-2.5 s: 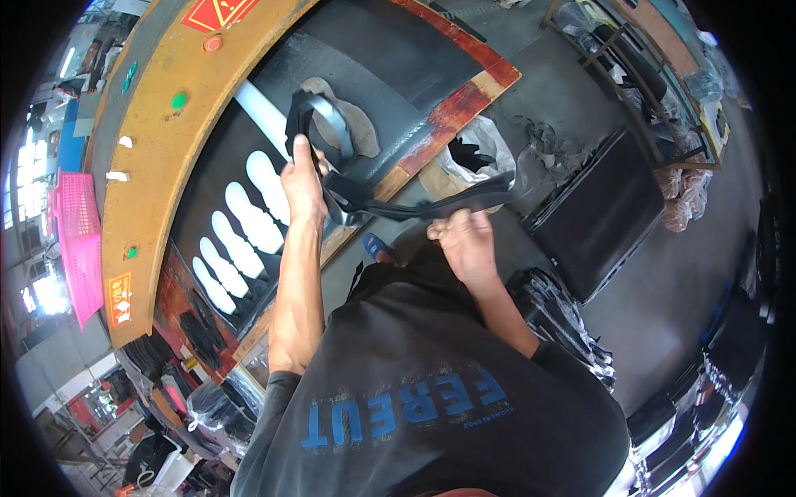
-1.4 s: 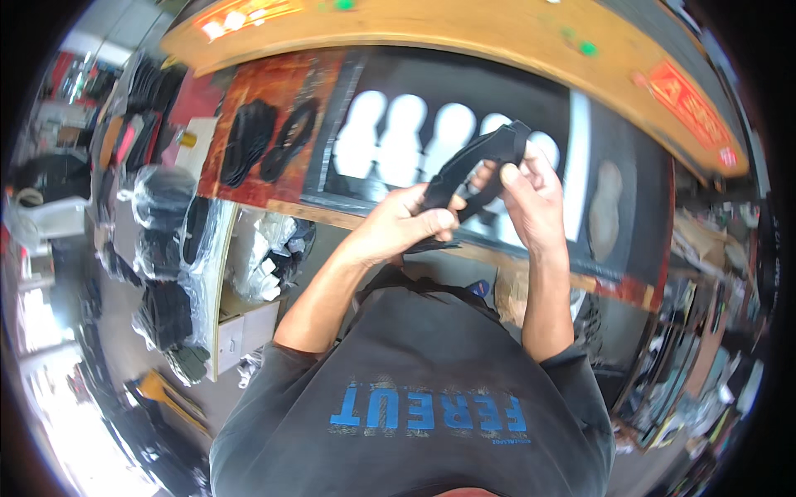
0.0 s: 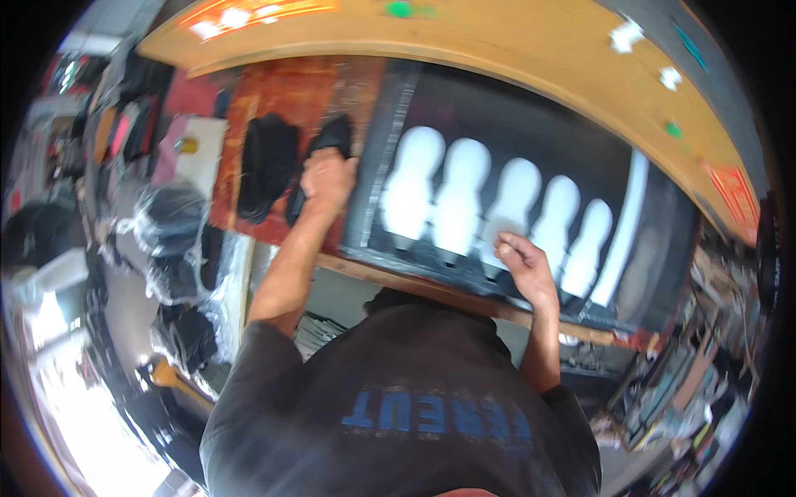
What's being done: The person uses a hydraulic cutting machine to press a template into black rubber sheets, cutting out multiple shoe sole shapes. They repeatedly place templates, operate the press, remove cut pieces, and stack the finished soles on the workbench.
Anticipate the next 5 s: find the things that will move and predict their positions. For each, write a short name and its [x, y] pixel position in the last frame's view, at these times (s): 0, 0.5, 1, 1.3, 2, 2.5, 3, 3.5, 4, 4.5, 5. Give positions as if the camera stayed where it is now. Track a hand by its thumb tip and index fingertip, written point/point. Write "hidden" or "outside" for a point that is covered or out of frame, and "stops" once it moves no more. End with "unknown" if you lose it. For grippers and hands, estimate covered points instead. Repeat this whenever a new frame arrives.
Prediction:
bunch of black cut rubber soles: [322, 162] [341, 54] stops
grey sole-shaped cutting die: [639, 273] [639, 273] [639, 273] [639, 273] [642, 281] [462, 173] [469, 116] [469, 66] stops
large black rubber sheet: [510, 143] [525, 160] [533, 201] [531, 199] [532, 100] stops
red wooden sliding press table with cutting mat: [460, 186] [460, 186] [460, 186] [460, 186] [460, 186] [460, 186] [460, 186] [493, 147] [493, 146] [484, 152] [483, 150]
left hand: [354, 160]/[333, 155] [377, 218]/[356, 208] [403, 239]/[385, 208] [446, 218]/[439, 178] [440, 230]/[435, 196] [421, 228]/[412, 188] [458, 195]/[449, 153] [443, 149]/[439, 118] [424, 136]/[415, 138] [426, 138]/[414, 144] [427, 140]/[414, 146]
right hand: [503, 247]/[502, 236] [587, 291]/[600, 283] [588, 339]/[585, 347] [590, 337]/[589, 345] [637, 263]/[658, 244] [455, 153]/[495, 116] [468, 110]/[507, 88] [537, 117]/[548, 116] [663, 138]/[669, 137] [654, 134]/[667, 138] [657, 147]/[676, 158]

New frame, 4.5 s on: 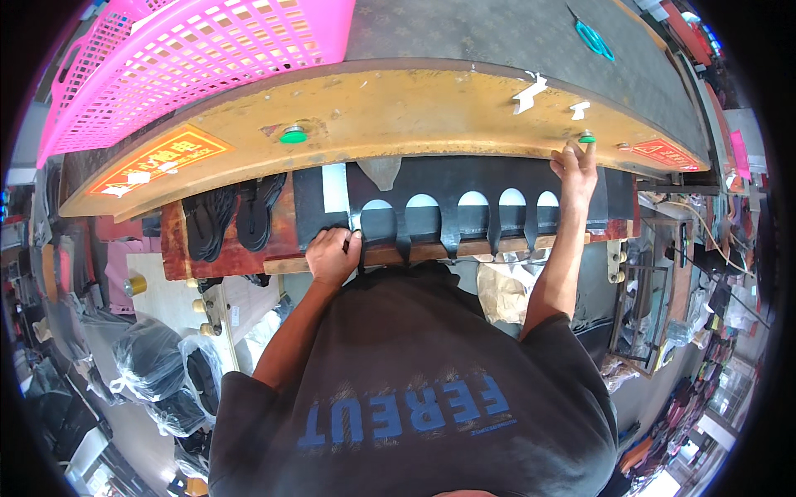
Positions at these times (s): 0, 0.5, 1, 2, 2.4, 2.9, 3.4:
grey sole-shaped cutting die: [379, 171] [379, 171] [379, 171] [379, 171] [378, 209] [437, 226] [429, 183]
red wooden sliding press table with cutting mat: [410, 209] [409, 210] [407, 196] [411, 218] [418, 241] [408, 262] [428, 226]
left hand: [358, 235]/[348, 244] [359, 235]/[350, 245] [354, 202]/[344, 214] [352, 244]/[348, 248] [380, 283]/[381, 267] [385, 310]/[387, 298] [397, 274]/[396, 264]
right hand: [569, 146]/[581, 139] [574, 157]/[593, 153] [566, 148]/[582, 138] [449, 214]/[458, 199] [365, 243]/[373, 206] [429, 264]/[434, 233] [541, 180]/[554, 172]

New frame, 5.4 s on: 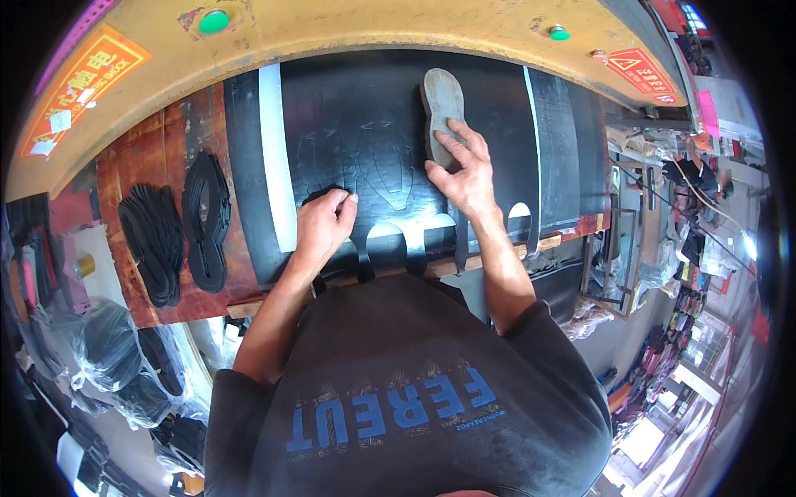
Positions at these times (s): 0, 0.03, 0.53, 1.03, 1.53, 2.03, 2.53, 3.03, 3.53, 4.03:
grey sole-shaped cutting die: [444, 122] [440, 122] [423, 81] [422, 81] [422, 81] [421, 81] [488, 118] [473, 95] [480, 59] hidden
red wooden sliding press table with cutting mat: [373, 168] [373, 168] [370, 126] [366, 100] [366, 99] [385, 133] [388, 168] [383, 147] [391, 112] [382, 104]
left hand: [354, 196]/[347, 201] [353, 195]/[347, 200] [380, 183]/[377, 179] [377, 131]/[367, 122] [383, 133]/[370, 125] [396, 157]/[384, 165] [400, 208]/[391, 221] [390, 173]/[380, 186] [412, 151]/[408, 148] [414, 130]/[401, 128]
right hand: [431, 166]/[438, 136] [425, 165]/[431, 134] [445, 113]/[470, 90] [483, 75]/[493, 61] [429, 107]/[433, 107] [417, 111]/[434, 81] [477, 165]/[483, 135] [451, 133]/[457, 107] [539, 65]/[563, 51] [446, 114]/[450, 115]

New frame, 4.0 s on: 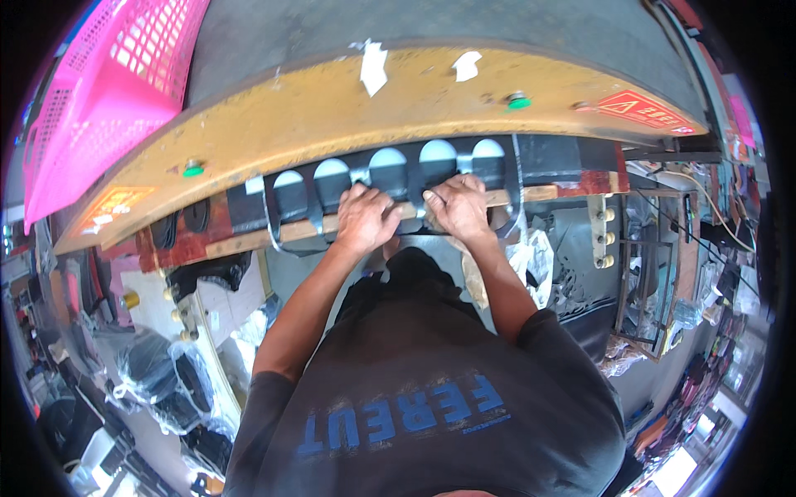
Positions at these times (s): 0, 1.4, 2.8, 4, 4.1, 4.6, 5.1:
grey sole-shaped cutting die: hidden [510, 211] hidden [565, 219] [577, 236] [564, 261] [564, 261]
large black rubber sheet: [386, 152] [386, 152] [386, 152] [395, 242] [397, 247] [392, 267] [365, 287]
red wooden sliding press table with cutting mat: [367, 189] [373, 250] [376, 177] [372, 238] stops
left hand: [398, 213]/[386, 211] [405, 292]/[396, 298] [404, 212]/[398, 197] [292, 325]/[296, 328] [298, 324]/[306, 330] [304, 319]/[310, 327] [298, 313]/[303, 316]
right hand: [429, 193]/[437, 192] [501, 246]/[511, 219] [461, 184]/[460, 174] [548, 241]/[571, 214] [558, 244]/[581, 224] [530, 279]/[541, 264] [426, 314]/[417, 289]

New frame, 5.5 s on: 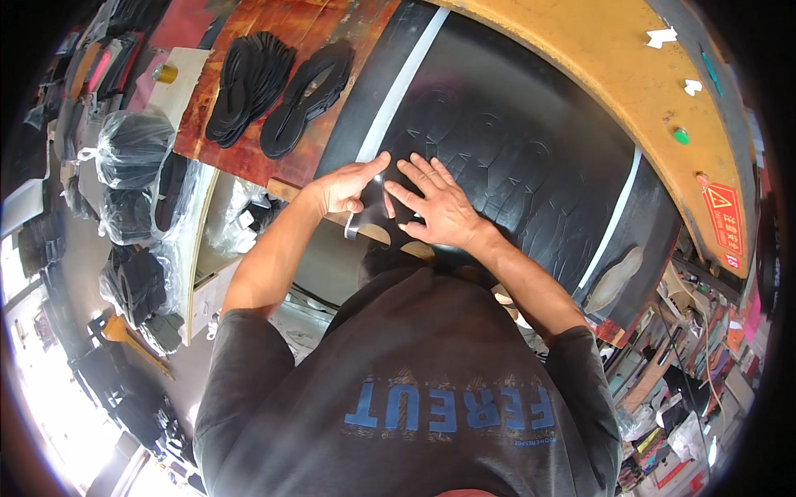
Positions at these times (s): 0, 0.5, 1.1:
large black rubber sheet: [504, 155] [512, 146] [524, 162]
single black rubber sole cutout: [413, 149] [426, 124] [492, 140]
left hand: [389, 150]/[388, 178] [379, 152]/[382, 177] [435, 179]/[414, 208]
right hand: [412, 223]/[388, 184] [427, 164]/[416, 135] [481, 206]/[460, 167]

